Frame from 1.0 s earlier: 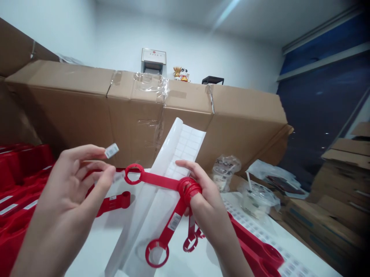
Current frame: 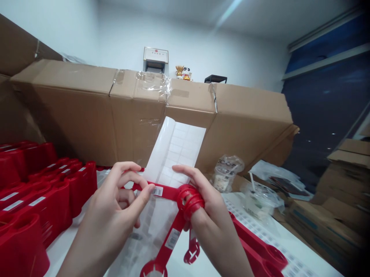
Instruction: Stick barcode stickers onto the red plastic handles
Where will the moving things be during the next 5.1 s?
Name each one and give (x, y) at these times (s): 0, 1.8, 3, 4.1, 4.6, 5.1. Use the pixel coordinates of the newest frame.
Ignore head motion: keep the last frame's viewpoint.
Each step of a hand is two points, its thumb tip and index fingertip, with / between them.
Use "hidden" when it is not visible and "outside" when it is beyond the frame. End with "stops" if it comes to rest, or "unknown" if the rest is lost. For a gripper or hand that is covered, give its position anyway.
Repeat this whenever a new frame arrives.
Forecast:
bunch of red plastic handles: (183, 208) (186, 200) (175, 212) (175, 214) (175, 214) (180, 208)
white barcode sticker sheet: (164, 181) (159, 204) (153, 204) (152, 206) (153, 206) (158, 199)
barcode sticker: (157, 191) (165, 187) hidden hidden hidden hidden
barcode sticker: hidden (149, 172) (147, 198) (149, 196) (149, 195) (157, 185)
left hand: (155, 181)/(139, 171) (125, 163)/(139, 171) (142, 187)/(140, 178) (145, 186)/(142, 175) (145, 184)/(142, 173) (151, 177)/(141, 165)
right hand: (184, 196)/(172, 169) (183, 181)/(175, 165) (180, 198)/(165, 174) (180, 203)/(165, 176) (182, 206)/(165, 176) (185, 197)/(172, 171)

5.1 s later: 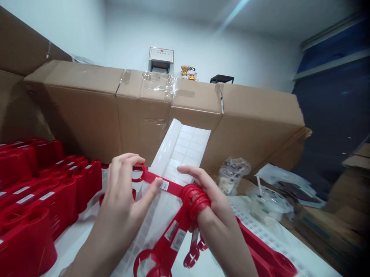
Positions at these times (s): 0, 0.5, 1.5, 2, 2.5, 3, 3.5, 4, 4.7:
white barcode sticker sheet: (163, 199) (165, 198) (164, 206) (161, 205) (170, 198) (171, 204) (167, 207) stops
barcode sticker: hidden hidden hidden hidden hidden (149, 169) (164, 192) (163, 194) (163, 195)
left hand: (157, 177)/(147, 165) (148, 169)/(140, 162) (127, 150)/(146, 165) (176, 185)/(166, 180) (164, 177)/(157, 172) (148, 165)/(143, 173) (163, 181)/(156, 193) (162, 182)/(154, 198) (163, 183)/(153, 199)
right hand: (191, 199)/(177, 171) (192, 187)/(182, 168) (192, 188)/(179, 171) (183, 190)/(172, 175) (186, 189)/(175, 177) (187, 194)/(173, 181) (186, 190)/(177, 180) (185, 192)/(177, 181) (187, 194)/(178, 181)

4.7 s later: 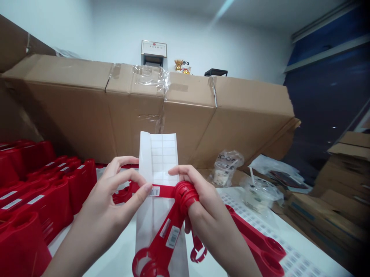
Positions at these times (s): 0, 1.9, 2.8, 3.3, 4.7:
bunch of red plastic handles: (178, 208) (187, 201) (175, 205) (172, 191) (174, 188)
white barcode sticker sheet: (160, 204) (133, 230) (128, 243) stops
left hand: (154, 179)/(145, 195) (150, 206)/(148, 198) (183, 232)/(193, 213) (177, 205)/(172, 207) (173, 196)/(174, 204)
right hand: (180, 188)/(170, 176) (199, 186)/(183, 184) (175, 184)/(173, 182) (178, 183)/(183, 182) (167, 167)/(171, 175)

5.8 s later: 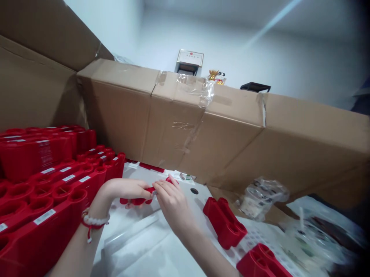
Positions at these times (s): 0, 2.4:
bunch of red plastic handles: (151, 191) (140, 193)
right hand: (158, 191)/(150, 186) (166, 217)/(164, 210)

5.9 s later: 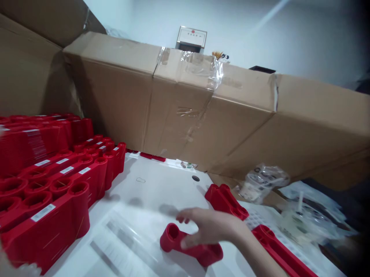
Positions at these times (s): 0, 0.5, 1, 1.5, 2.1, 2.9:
bunch of red plastic handles: (190, 245) (190, 245) (190, 245) (201, 252) (199, 252) (183, 247)
thin rubber band: (140, 181) (141, 178) (178, 181) (197, 211) (225, 255) (214, 248)
right hand: (181, 237)/(176, 221) (142, 182)/(140, 178) (172, 172)/(172, 177) (252, 235)/(238, 231) outside/(210, 252) (205, 272)/(204, 254)

